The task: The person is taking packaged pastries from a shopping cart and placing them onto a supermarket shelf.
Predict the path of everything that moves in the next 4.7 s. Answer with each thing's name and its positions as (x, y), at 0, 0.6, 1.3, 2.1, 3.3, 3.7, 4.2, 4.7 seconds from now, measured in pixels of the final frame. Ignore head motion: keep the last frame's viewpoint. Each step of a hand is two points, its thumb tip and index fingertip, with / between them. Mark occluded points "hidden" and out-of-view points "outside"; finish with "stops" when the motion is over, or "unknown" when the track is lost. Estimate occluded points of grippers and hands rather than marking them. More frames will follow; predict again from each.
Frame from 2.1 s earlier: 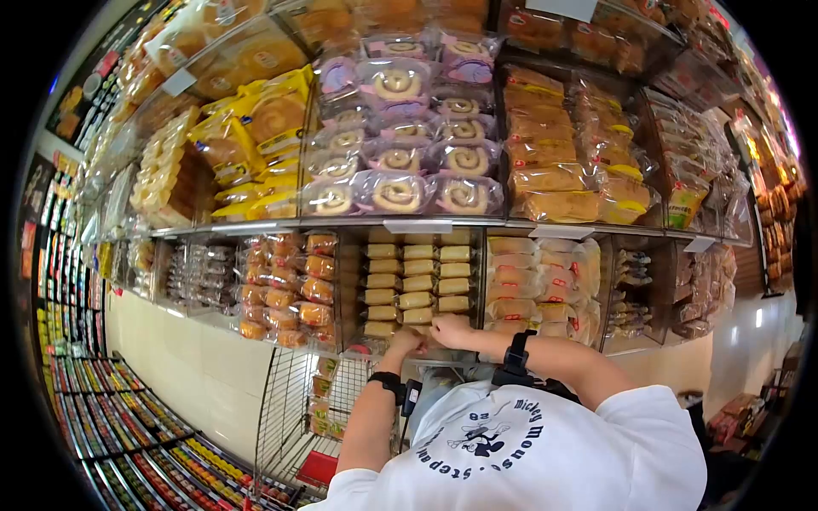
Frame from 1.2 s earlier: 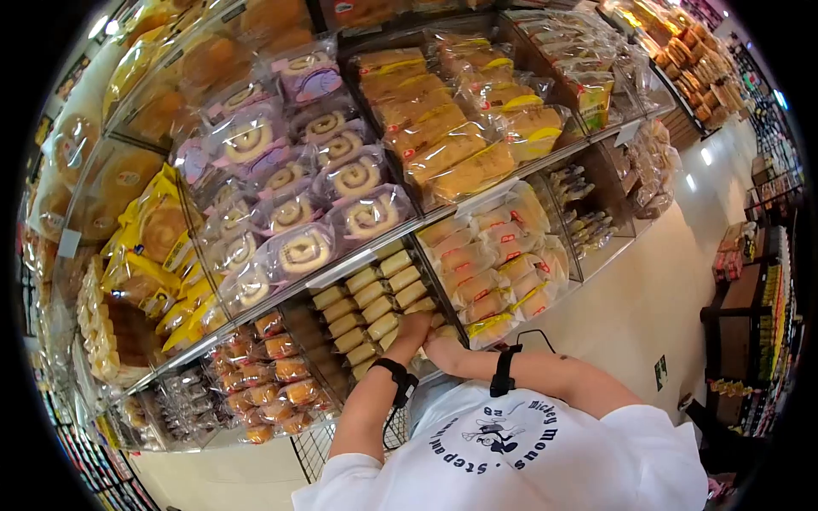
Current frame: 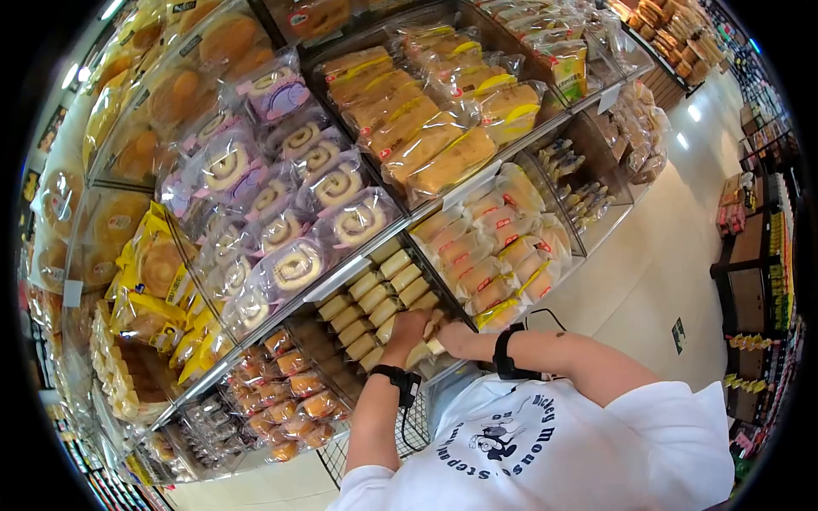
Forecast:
left hand: (426, 320)/(428, 315) (425, 336)/(421, 329) (431, 337)/(429, 335) (394, 461)/(392, 458) (432, 490)/(431, 487) (435, 474)/(433, 475) (435, 477)/(436, 476) (428, 496)/(427, 490)
right hand: (450, 345)/(449, 339) (449, 341)/(442, 333) (452, 342)/(448, 339) (451, 368)/(444, 362) (419, 469)/(415, 460) (426, 465)/(422, 456) (418, 481)/(418, 473) (429, 472)/(423, 464)

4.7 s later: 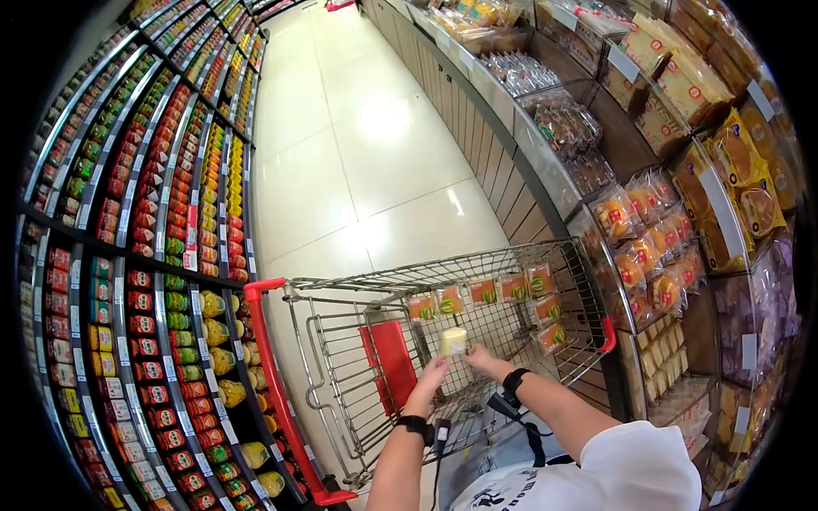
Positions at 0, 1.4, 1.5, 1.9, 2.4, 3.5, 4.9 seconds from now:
wrapped sponge cake with green label: (454, 341) (450, 324) (443, 337) outside outside (767, 402) (709, 315)
left hand: (448, 361)/(447, 356) (448, 340)/(440, 328) (445, 353)/(431, 330) outside outside (747, 419)/(755, 427) (700, 317)/(698, 320)
right hand: (462, 358)/(471, 352) (469, 341)/(464, 322) (470, 348)/(467, 318) outside/(458, 471) outside (761, 419)/(768, 385) (714, 316)/(716, 312)

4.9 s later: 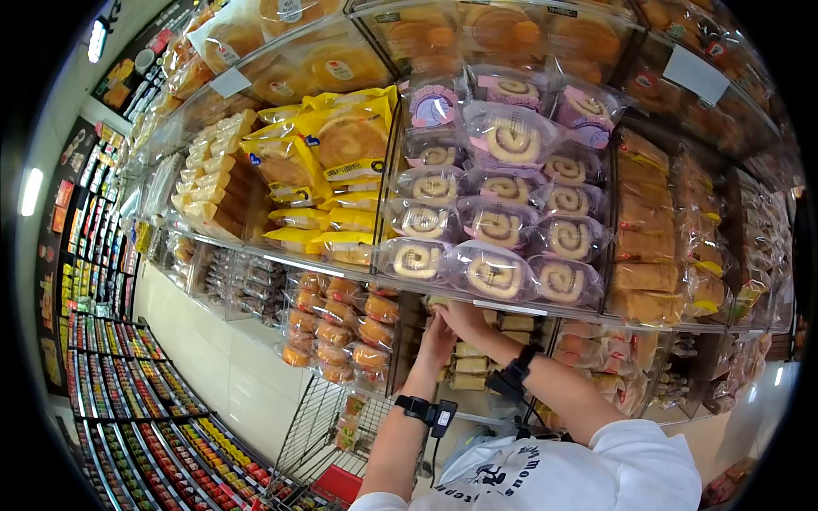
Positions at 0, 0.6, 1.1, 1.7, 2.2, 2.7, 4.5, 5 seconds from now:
left hand: (438, 313)/(450, 306) (423, 309)/(424, 297) (407, 394)/(409, 377) outside/(362, 502) outside/(362, 503) (367, 507)/(368, 498) outside outside
right hand: (438, 307)/(446, 291) (447, 298)/(455, 285) (450, 318)/(469, 303) (444, 301)/(453, 302) (450, 301)/(453, 308) (434, 338)/(442, 331) unknown

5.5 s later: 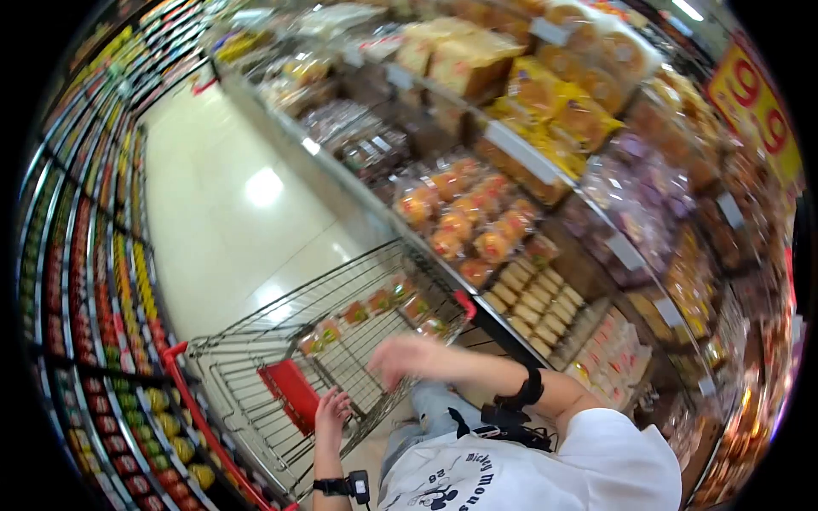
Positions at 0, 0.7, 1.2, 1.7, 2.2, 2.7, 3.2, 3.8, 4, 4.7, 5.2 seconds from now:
wrapped sponge cake with green label: (433, 327) (429, 330) (419, 334) (388, 342) (353, 359) (358, 470) (382, 487) (521, 349) (550, 287) (540, 256) (538, 258)
left hand: (334, 399)/(336, 390) (378, 352)/(381, 353) (373, 355)/(376, 355) (358, 373)/(360, 371) (331, 374)/(329, 367) (322, 490)/(317, 459) outside/(342, 488) (486, 377)/(484, 349) (512, 337)/(516, 317) (541, 263)/(530, 250) (532, 274)/(529, 264)
right hand: (399, 369)/(387, 367) (427, 323)/(437, 313) (413, 329)/(430, 322) (387, 339)/(394, 336) (369, 352)/(372, 350) (393, 470)/(397, 457) (420, 506)/(415, 480) (523, 363)/(534, 342) (548, 297)/(560, 285) (543, 262)/(558, 256) (539, 264)/(560, 258)

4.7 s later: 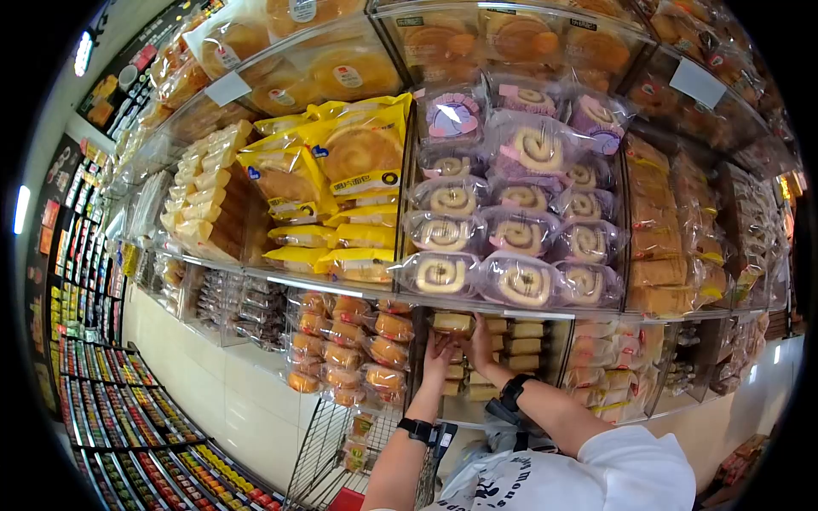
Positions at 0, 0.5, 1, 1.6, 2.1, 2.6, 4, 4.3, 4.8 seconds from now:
wrapped sponge cake with green label: (402, 398) (402, 398) (402, 398) (400, 398) (400, 414) (336, 464) outside stops
left hand: (450, 346)/(434, 329) (445, 370)/(440, 352) (371, 439)/(373, 430) (398, 429)/(391, 422) (386, 425)/(390, 420) (308, 479)/(308, 470) outside outside outside
right hand: (456, 335)/(471, 311) (453, 339)/(475, 313) (411, 398)/(406, 388) (393, 404)/(400, 385) (390, 415)/(402, 407) (341, 461)/(342, 465) outside outside outside/(648, 508)

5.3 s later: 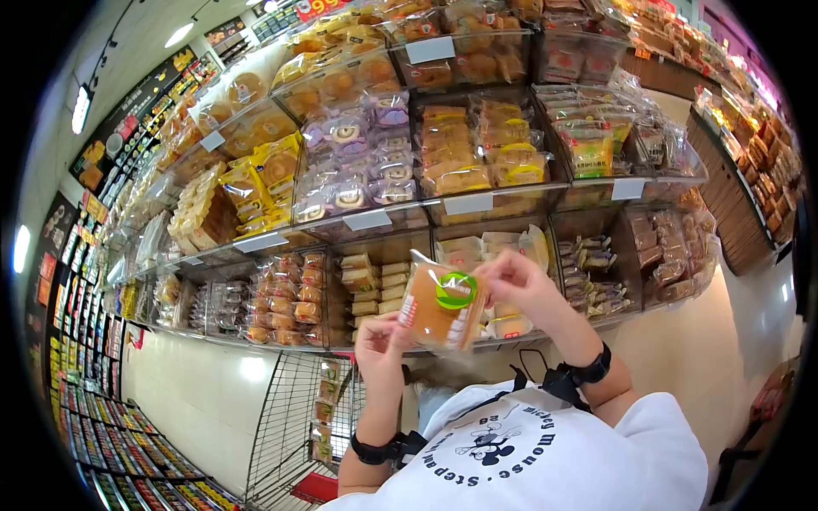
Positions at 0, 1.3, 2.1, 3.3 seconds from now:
wrapped sponge cake with green label: (442, 305) (356, 294) (346, 286) (345, 292)
left hand: (401, 325)/(394, 328) (354, 311)/(349, 304) (348, 289)/(352, 292) (351, 312)/(350, 304)
right hand: (491, 288)/(487, 281) (363, 300)/(371, 288) (355, 287)/(373, 278) (391, 317)/(394, 316)

